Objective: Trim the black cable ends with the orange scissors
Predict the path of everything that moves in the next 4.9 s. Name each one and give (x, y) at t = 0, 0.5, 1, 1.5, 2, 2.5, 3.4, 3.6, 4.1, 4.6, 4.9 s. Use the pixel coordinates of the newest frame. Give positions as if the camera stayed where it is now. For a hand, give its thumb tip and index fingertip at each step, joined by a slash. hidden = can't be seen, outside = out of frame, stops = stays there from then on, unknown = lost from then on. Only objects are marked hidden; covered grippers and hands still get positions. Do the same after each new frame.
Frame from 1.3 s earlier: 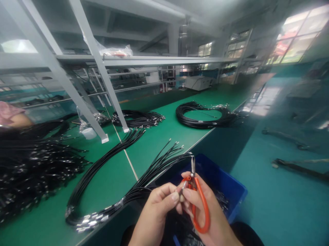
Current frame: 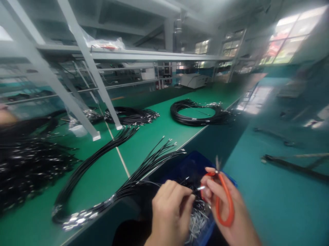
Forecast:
orange-handled scissors: (221, 187) (221, 185) (225, 178) (222, 178) (211, 180) (205, 180) (200, 180) (200, 179) (202, 178) (198, 180) (199, 182)
black cable: (195, 191) (175, 191) (175, 191) hidden hidden hidden hidden hidden hidden hidden hidden
black cable: hidden hidden (147, 165) (192, 175) (190, 180) (187, 181) (183, 178) (179, 174) (183, 176) stops
left hand: (194, 196)/(197, 200) (147, 172)/(149, 173) (144, 165)/(145, 165) (189, 174)/(195, 174) (190, 185)/(188, 188) (190, 185)/(186, 190) (182, 175)/(180, 179) (177, 175)/(182, 171) (184, 183)/(187, 183) (183, 182)/(184, 184) (182, 180)/(182, 183)
right hand: (209, 179)/(210, 171) (210, 178)/(210, 169) (210, 170)/(213, 162) (207, 169)/(209, 163) (197, 173)/(202, 164) (193, 172)/(198, 165) (189, 174)/(191, 167) (189, 173)/(191, 167) (190, 171)/(191, 165) (186, 173)/(192, 163) (189, 172)/(194, 163)

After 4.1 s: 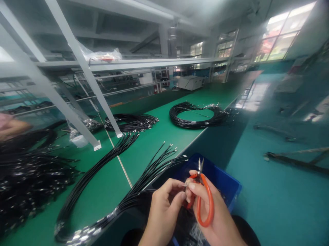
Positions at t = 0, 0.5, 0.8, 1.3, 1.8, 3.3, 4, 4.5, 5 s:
orange-handled scissors: (204, 187) (199, 189) (201, 192) (194, 194) (195, 211) (200, 207) (205, 190) (200, 192) (202, 190)
black cable: (185, 186) (183, 188) (182, 186) (183, 186) (176, 182) (183, 184) (188, 186) (184, 187) (183, 187)
left hand: (186, 193)/(189, 193) (185, 192)/(186, 194) (184, 190)/(184, 192) (186, 191)/(186, 193) (176, 183)/(177, 182) (184, 186)/(184, 188) (188, 190)/(189, 194) (186, 191)/(185, 194) (186, 190)/(185, 195)
right hand: (191, 181)/(192, 174) (187, 182)/(193, 171) (191, 182)/(195, 171) (190, 186)/(191, 176) (180, 220)/(188, 212) (186, 201)/(188, 204) (193, 178)/(200, 172) (185, 186)/(194, 178) (187, 181)/(193, 175)

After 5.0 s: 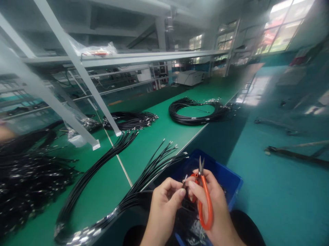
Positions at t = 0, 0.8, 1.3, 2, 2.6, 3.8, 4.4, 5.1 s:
orange-handled scissors: (204, 189) (207, 195) (205, 188) (202, 191) (201, 194) (198, 201) (199, 200) (205, 199)
black cable: (185, 186) (182, 186) (187, 191) (185, 189) (187, 186) (174, 186) stops
left hand: (187, 190)/(186, 194) (184, 187)/(183, 190) (188, 193)/(186, 200) (188, 192)/(183, 197) (188, 189)/(190, 195) (173, 186)/(174, 189) (173, 187)/(175, 191) (174, 187)/(177, 190)
right hand: (188, 180)/(195, 173) (192, 188)/(199, 178) (189, 184)/(193, 174) (188, 184)/(195, 174) (190, 183)/(197, 175) (197, 201)/(188, 206) (192, 198)/(186, 202) (195, 204)/(191, 197)

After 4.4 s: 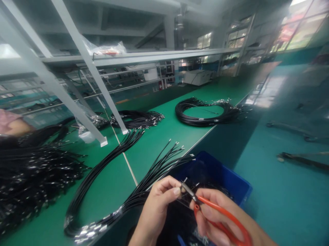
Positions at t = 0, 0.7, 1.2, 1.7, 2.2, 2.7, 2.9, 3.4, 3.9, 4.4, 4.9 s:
orange-handled scissors: (208, 206) (215, 205) (238, 197) (256, 189) (234, 184) (234, 191) (233, 197) (228, 196) (219, 199) (218, 195) (216, 195)
black cable: (181, 187) (181, 187) (203, 192) (198, 197) (182, 198) hidden hidden hidden hidden hidden hidden
black cable: hidden hidden hidden hidden (161, 169) (209, 193) (208, 192) (206, 194) (203, 194) (196, 192) (195, 193)
left hand: (181, 190)/(182, 194) (181, 190)/(185, 193) (199, 196)/(205, 196) (192, 198)/(195, 198) (157, 175)/(160, 174) (206, 193)/(212, 194) (208, 198)/(207, 203) (208, 200)/(207, 204) (203, 193)/(202, 198) (195, 188)/(194, 194) (194, 190)/(195, 196)
right hand: (201, 204)/(194, 207) (205, 210)/(199, 202) (225, 190)/(221, 184) (240, 185)/(240, 173) (219, 178)/(222, 169) (217, 181)/(222, 173) (216, 189)/(222, 176) (212, 187)/(219, 177) (203, 194)/(207, 181) (205, 189)/(206, 180) (203, 188)/(203, 180)

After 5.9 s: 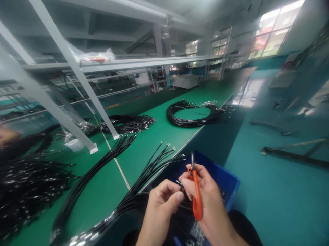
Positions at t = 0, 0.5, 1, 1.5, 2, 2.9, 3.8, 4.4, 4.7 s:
orange-handled scissors: (196, 184) (193, 191) (188, 197) (192, 204) (192, 204) (194, 204) (202, 191) (200, 195) (207, 205)
black cable: (182, 188) (181, 185) (172, 179) (175, 181) (177, 180) (178, 181) (186, 185) (186, 187) (179, 184)
left hand: (184, 193)/(181, 196) (184, 188)/(180, 193) (175, 182)/(173, 186) (177, 183)/(176, 184) (177, 183)/(178, 185) (177, 183)/(179, 185) (187, 191)/(188, 199) (184, 191)/(186, 199) (180, 187)/(178, 192)
right hand: (183, 177)/(190, 167) (185, 184)/(190, 172) (188, 195)/(182, 187) (179, 200)/(179, 202) (177, 197)/(178, 200) (181, 200)/(183, 204) (187, 184)/(197, 175) (188, 187)/(196, 178) (196, 213)/(191, 201)

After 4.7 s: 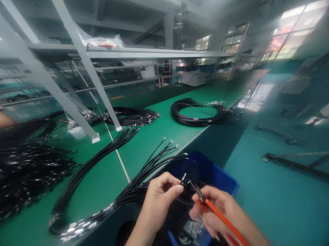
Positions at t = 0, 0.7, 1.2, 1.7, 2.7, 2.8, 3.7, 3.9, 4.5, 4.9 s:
orange-handled scissors: (211, 208) (204, 206) (204, 205) (206, 191) (200, 195) (199, 201) (197, 209) (198, 210) (188, 190) (190, 190)
black cable: (182, 182) (182, 183) (183, 183) (182, 186) (172, 184) (172, 183) (173, 185) (170, 184) (175, 186) (174, 187)
left hand: (183, 186)/(180, 191) (184, 187)/(180, 190) (184, 186)/(181, 190) (184, 190)/(179, 194) (173, 187)/(171, 193) (172, 187)/(171, 192) (173, 189)/(174, 193) (170, 187)/(171, 193) (175, 189)/(174, 200) (174, 187)/(175, 197)
right hand: (200, 215)/(194, 201) (194, 204)/(189, 204) (193, 206)/(189, 207) (191, 189)/(199, 174) (184, 192)/(185, 181) (188, 206)/(181, 197) (184, 215)/(182, 211) (186, 218)/(184, 208) (172, 185)/(181, 172) (175, 187)/(183, 172)

